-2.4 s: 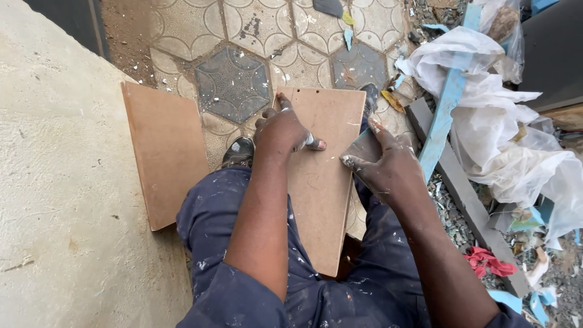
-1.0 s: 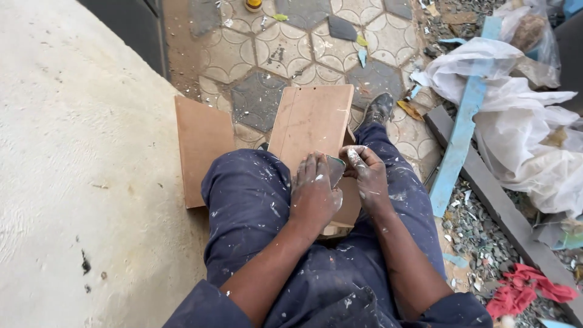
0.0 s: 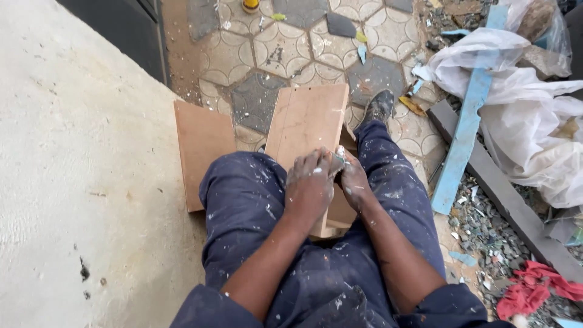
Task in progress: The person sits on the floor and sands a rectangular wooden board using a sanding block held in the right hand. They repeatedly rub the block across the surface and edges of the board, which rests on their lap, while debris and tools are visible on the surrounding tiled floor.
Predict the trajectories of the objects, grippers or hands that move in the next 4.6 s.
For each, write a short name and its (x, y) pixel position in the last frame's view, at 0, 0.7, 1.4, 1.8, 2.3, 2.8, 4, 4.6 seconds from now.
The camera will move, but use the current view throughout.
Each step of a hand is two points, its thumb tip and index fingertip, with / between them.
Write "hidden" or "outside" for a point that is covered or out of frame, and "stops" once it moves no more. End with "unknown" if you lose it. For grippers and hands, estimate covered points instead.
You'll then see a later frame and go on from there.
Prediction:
light brown wooden drawer box: (308, 150) (308, 151) (309, 156) (308, 153) (308, 154) (312, 157) (313, 157) (314, 162)
dark grey sanding block: (335, 163) (331, 156) (329, 147) (331, 152) (326, 146) (321, 143) (312, 142) (306, 138)
left hand: (330, 179)/(327, 155) (338, 164)/(318, 145) (331, 158)/(321, 137) (331, 167)/(328, 157) (326, 163)/(323, 152) (321, 155)/(324, 145) (319, 141)/(312, 141) (317, 143)/(298, 136)
right hand: (336, 154)/(325, 149) (344, 156)/(331, 154) (358, 143)/(332, 147) (353, 147)/(334, 149) (342, 145)/(325, 149) (345, 154)/(331, 154) (346, 150)/(330, 151) (348, 146)/(325, 151)

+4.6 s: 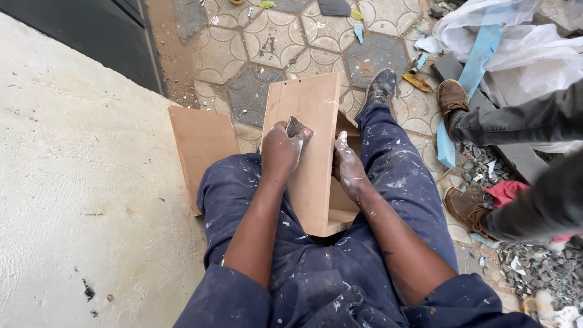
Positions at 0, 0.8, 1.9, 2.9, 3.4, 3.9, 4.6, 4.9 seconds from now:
left hand: (308, 133)/(289, 127) (314, 132)/(293, 124) (313, 127)/(292, 118) (313, 122)/(292, 116) (312, 124)/(288, 117) (312, 129)/(290, 121) stops
right hand: (342, 133)/(319, 139) (334, 138)/(319, 142) stops

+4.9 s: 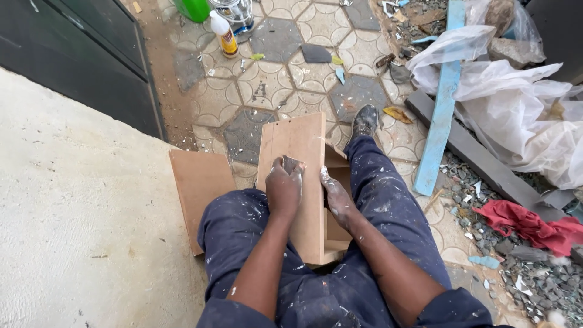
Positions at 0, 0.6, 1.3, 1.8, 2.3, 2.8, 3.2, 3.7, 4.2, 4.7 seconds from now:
dark grey sanding block: (291, 165) (271, 178) (312, 173) (317, 174) (319, 164) (320, 190) (325, 155) (329, 148) (360, 123) (349, 181)
left hand: (301, 166)/(284, 161) (268, 175)/(266, 173) (303, 169)/(309, 174) (284, 164)/(278, 162) (269, 162)/(272, 159) (271, 162)/(278, 160) (277, 167)/(279, 162) (287, 165)/(294, 166) (325, 181)/(314, 158) (325, 172)/(308, 150)
right hand: (320, 174)/(306, 179) (294, 216)/(294, 194) (313, 204)/(336, 169) (335, 179)/(318, 174) (333, 159)/(317, 157) (321, 198)/(303, 198) (327, 154)/(313, 151) (337, 151)/(320, 147) (360, 136)/(359, 128) (346, 181)/(344, 176)

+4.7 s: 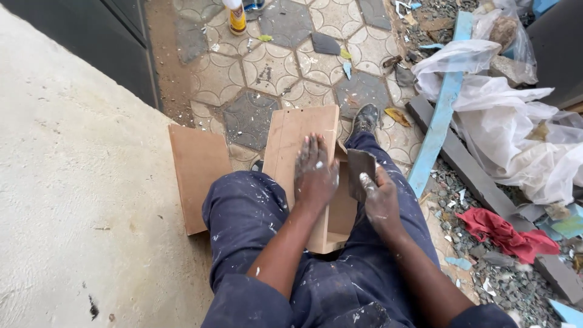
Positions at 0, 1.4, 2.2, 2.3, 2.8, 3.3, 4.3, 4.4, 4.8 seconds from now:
dark grey sanding block: (361, 173) (330, 187) (323, 192) (320, 211) (329, 157) (345, 167) (322, 221) (325, 204) (322, 217)
left hand: (335, 161)/(320, 138) (316, 184)/(317, 169) (306, 180)/(306, 164) (306, 180)/(307, 164) (310, 178)/(310, 160) (333, 221)/(316, 180) (303, 194)/(308, 178) stops
right hand: (358, 173)/(355, 167) (317, 195)/(333, 177) (318, 197)/(323, 178) (313, 223)/(328, 205) (312, 170)/(328, 153) (348, 165)/(341, 166) (317, 230)/(324, 238) (323, 210)/(329, 217) (314, 221)/(322, 227)

